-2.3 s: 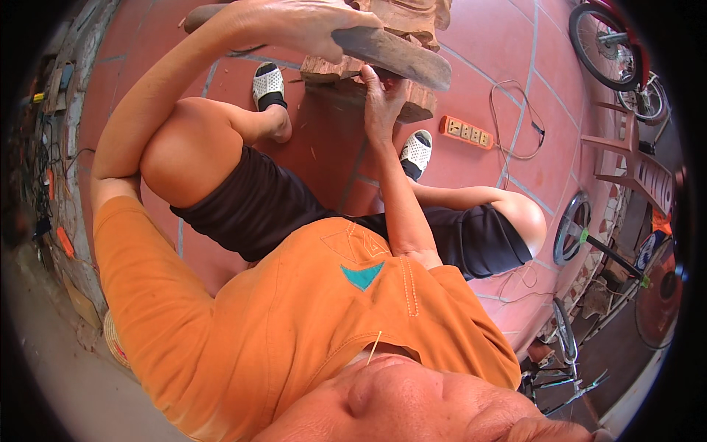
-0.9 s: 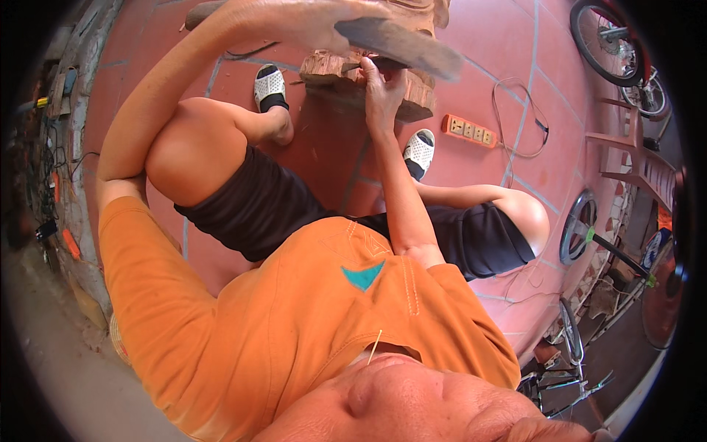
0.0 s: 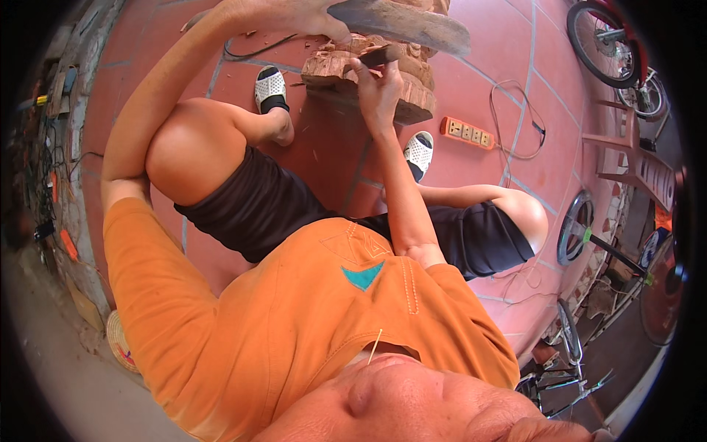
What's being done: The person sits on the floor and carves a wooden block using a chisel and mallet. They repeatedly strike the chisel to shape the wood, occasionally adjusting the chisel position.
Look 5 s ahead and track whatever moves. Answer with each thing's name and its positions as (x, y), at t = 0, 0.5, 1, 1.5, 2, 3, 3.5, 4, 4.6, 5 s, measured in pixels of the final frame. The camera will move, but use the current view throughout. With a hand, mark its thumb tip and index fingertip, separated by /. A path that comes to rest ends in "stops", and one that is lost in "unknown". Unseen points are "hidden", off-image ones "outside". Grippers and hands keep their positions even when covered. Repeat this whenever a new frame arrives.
long wooden mallet stick: (331, 11) (335, 4) (339, 13) (334, 18) (324, 11) (340, 7) outside (290, 1) (290, 6) (287, 8)
dark-handled chisel: (373, 57) (387, 52) (378, 49) (380, 51) (376, 52) (388, 52) (385, 50) (390, 47) (385, 43) (383, 52)
left hand: (345, 35)/outside (355, 30)/outside (356, 37)/(384, 1) (350, 40)/(380, 5) (343, 34)/outside (369, 34)/outside (350, 13)/outside outside outside outside
right hand: (355, 57)/(369, 54) (368, 50)/(382, 48) (358, 46)/(376, 44) (361, 49)/(376, 49) (363, 47)/(373, 46) (376, 47)/(385, 47) (371, 46)/(379, 42) (378, 43)/(385, 39) (368, 43)/(382, 43) (365, 49)/(375, 45)

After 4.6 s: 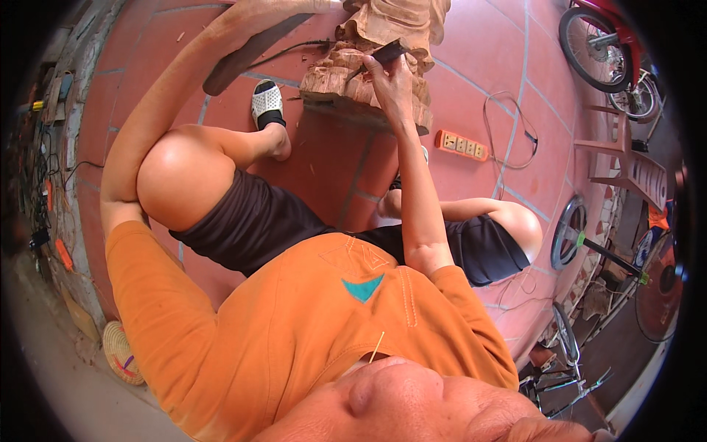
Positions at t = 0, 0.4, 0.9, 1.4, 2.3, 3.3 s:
long wooden mallet stick: (287, 22) (284, 25) (279, 33) (281, 36) (329, 19) (334, 16)
dark-handled chisel: (379, 57) (377, 66) (378, 80) (375, 95) (441, 116) (420, 95)
left hand: (335, 5)/outside (339, 6)/outside (341, 14)/outside (345, 20)/outside outside (384, 7)/outside
right hand: (363, 57)/(376, 57) (359, 64)/(369, 60) (358, 76)/(365, 74) (358, 91)/(363, 88) (437, 107)/(445, 104) (413, 86)/(420, 83)

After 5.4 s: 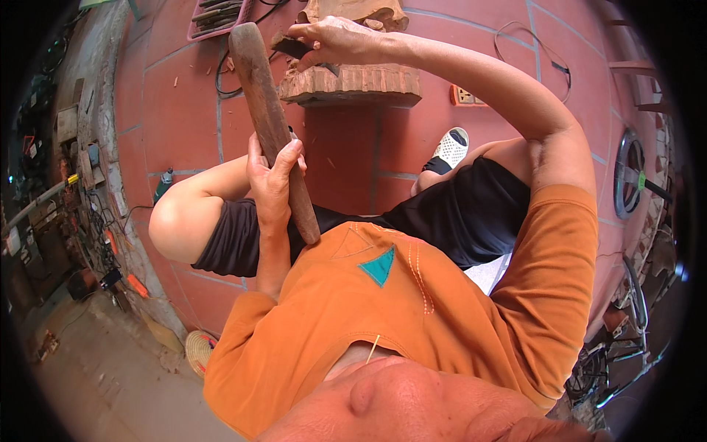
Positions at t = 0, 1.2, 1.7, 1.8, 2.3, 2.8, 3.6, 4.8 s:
long wooden mallet stick: (274, 133) (274, 129) (250, 130) (240, 130) (273, 130) (268, 134) (233, 136) (282, 136)
dark-handled chisel: (294, 49) (295, 56) (294, 57) (294, 56) (297, 57) (311, 46) (298, 64) (307, 68)
left hand: (297, 140)/(284, 131) (297, 136)/(283, 125) (276, 137)/(260, 124) (277, 134)/(261, 125) (284, 134)/(262, 118) (288, 139)/(275, 126) (268, 141)/(251, 132) (298, 146)/(274, 126)
right hand: (296, 69)/(282, 34) (302, 78)/(287, 44) (303, 77)/(285, 48) (303, 77)/(286, 49) (302, 77)/(289, 48) (310, 67)/(300, 38) (306, 82)/(289, 52) (311, 86)/(297, 61)

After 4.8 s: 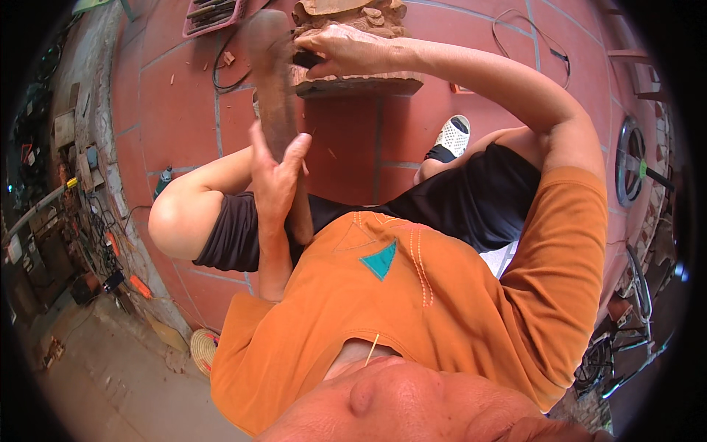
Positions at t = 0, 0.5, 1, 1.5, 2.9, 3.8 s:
long wooden mallet stick: (282, 127) (282, 128) (273, 138) (256, 135) (175, 80) (296, 62)
dark-handled chisel: (306, 59) (304, 57) (300, 58) (299, 55) (374, 41) (371, 70)
left hand: (299, 137)/(274, 117) (304, 135)/(284, 119) (290, 143)/(275, 126) (274, 139)/(263, 127) (195, 41)/outside (332, 71)/(365, 18)
right hand: (310, 77)/(296, 52) (306, 74)/(295, 51) (304, 75)/(298, 55) (304, 75)/(300, 53) (358, 55)/(357, 38) (370, 65)/(372, 56)

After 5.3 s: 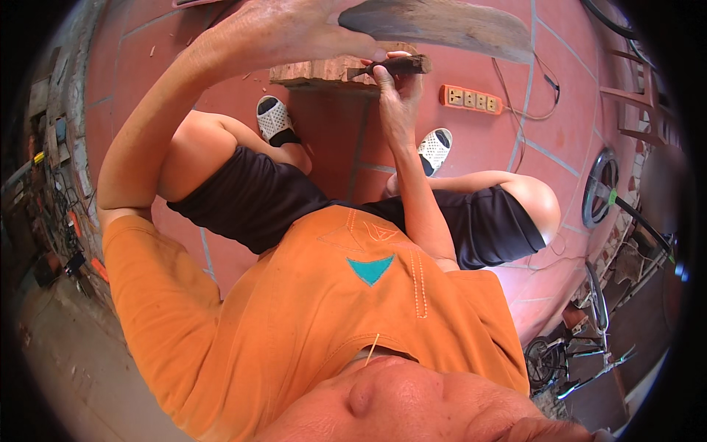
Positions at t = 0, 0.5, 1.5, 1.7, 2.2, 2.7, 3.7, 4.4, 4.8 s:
long wooden mallet stick: (348, 19) (368, 23) (344, 16) (357, 24) (327, 38) (338, 14) (320, 32) (343, 21) (348, 27)
left hand: (381, 55)/outside (395, 64)/(435, 2) (375, 45)/outside (385, 60)/outside (369, 56)/(414, 15) (374, 40)/outside (359, 51)/(398, 9) (379, 53)/outside (376, 64)/(407, 1)

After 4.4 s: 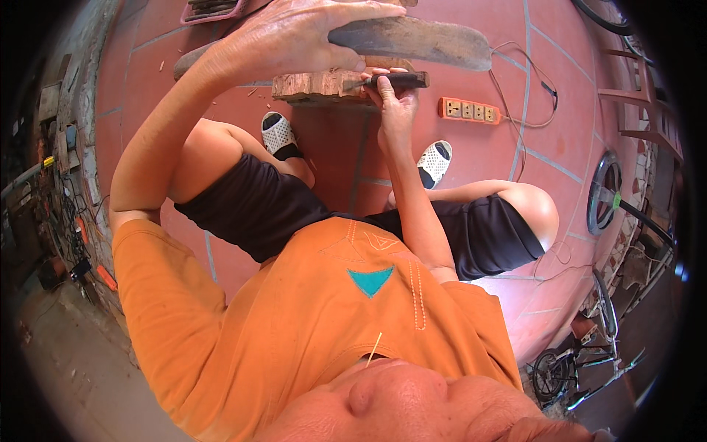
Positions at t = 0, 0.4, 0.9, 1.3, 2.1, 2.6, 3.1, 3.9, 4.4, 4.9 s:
long wooden mallet stick: (334, 38) (337, 43) (355, 44) (341, 39) (347, 54) (322, 27) (305, 28) (242, 124) (269, 124) (267, 131)
dark-handled chisel: (388, 81) (386, 81) (393, 83) (387, 86) (391, 89) (381, 98) (385, 78) (354, 46) (314, 49) (304, 52)
left hand: (368, 66)/(392, 9) (364, 77)/(392, 15) (378, 82)/(422, 22) (367, 76)/(396, 10) (368, 89)/(406, 29) (343, 60)/outside (321, 56)/outside (260, 132)/(246, 93) (290, 127)/(270, 95) (283, 128)/(267, 99)
right hand: (381, 77)/(389, 70) (372, 79)/(380, 71) (370, 78)/(377, 71) (381, 81)/(388, 74) (370, 85)/(380, 75) (377, 92)/(386, 86) (373, 75)/(384, 67) (335, 59)/(348, 38) (316, 70)/(315, 43) (307, 77)/(301, 47)

